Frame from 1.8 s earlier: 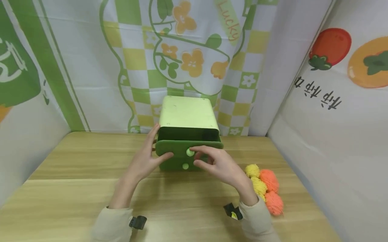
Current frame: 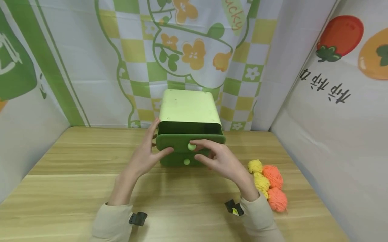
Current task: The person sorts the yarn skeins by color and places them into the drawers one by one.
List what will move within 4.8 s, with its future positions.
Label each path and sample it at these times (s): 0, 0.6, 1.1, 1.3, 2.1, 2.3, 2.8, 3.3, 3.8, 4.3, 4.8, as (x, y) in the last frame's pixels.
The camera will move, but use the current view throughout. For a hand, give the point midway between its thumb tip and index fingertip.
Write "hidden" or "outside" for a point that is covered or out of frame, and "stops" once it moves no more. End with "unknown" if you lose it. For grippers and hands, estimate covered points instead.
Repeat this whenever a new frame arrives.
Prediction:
green top drawer with round knob: (190, 143) (190, 137) (189, 131) stops
right hand: (187, 150) (188, 146) (189, 144) (189, 144) (190, 142) (190, 143) (189, 144) (187, 150) (185, 152) stops

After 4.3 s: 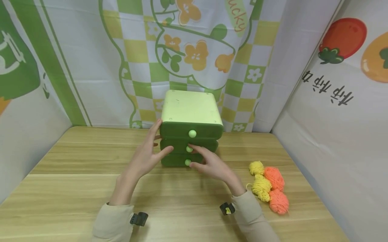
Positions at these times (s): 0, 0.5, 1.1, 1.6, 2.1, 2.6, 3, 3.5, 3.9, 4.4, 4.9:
green middle drawer with round knob: (189, 147) (189, 147) (189, 147) (189, 152) (190, 157) (190, 161) stops
right hand: (184, 154) (184, 153) (183, 154) (184, 158) (187, 161) (188, 165) (189, 167) (188, 168) (188, 168) (197, 163) (207, 155)

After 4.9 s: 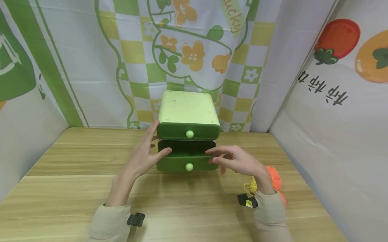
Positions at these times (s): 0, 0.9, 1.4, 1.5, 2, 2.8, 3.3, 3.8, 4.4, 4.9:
right hand: (204, 155) (220, 150) (227, 149) (228, 148) (235, 148) (240, 152) (244, 158) (249, 166) (248, 179) (249, 185)

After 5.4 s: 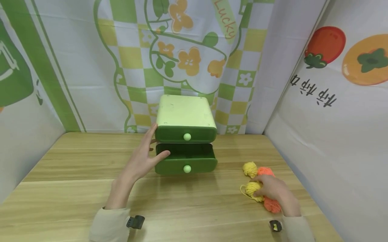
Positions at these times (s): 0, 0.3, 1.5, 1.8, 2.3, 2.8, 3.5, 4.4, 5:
larger yellow yarn skein: (254, 191) (255, 191) (252, 183) (250, 179) (247, 173) (241, 164) (229, 156) (211, 150) (205, 151)
right hand: (245, 188) (245, 188) (243, 177) (242, 174) (238, 168) (233, 160) (222, 152) (205, 147) (199, 148)

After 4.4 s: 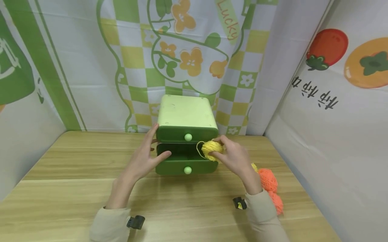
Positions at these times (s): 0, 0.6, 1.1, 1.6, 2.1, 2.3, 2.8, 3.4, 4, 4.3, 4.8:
larger yellow yarn skein: (212, 151) (206, 151) (205, 152) (206, 152) (204, 152) stops
right hand: (206, 147) (200, 148) (198, 147) (201, 146) (203, 147) (203, 146) (206, 146) (212, 145) (215, 144) (218, 144) (224, 143)

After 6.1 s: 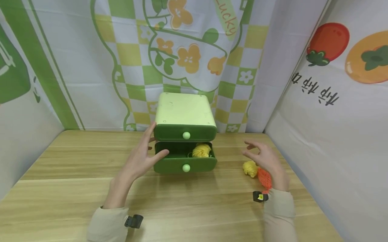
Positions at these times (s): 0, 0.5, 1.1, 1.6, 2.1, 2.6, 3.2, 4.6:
smaller yellow yarn skein: (250, 169) (250, 169) (250, 169) (249, 168) (250, 168) (250, 165) (249, 160) (237, 147)
right hand: (236, 146) (240, 151) (240, 157) (242, 164) (242, 166) (242, 162) (241, 156) (229, 145)

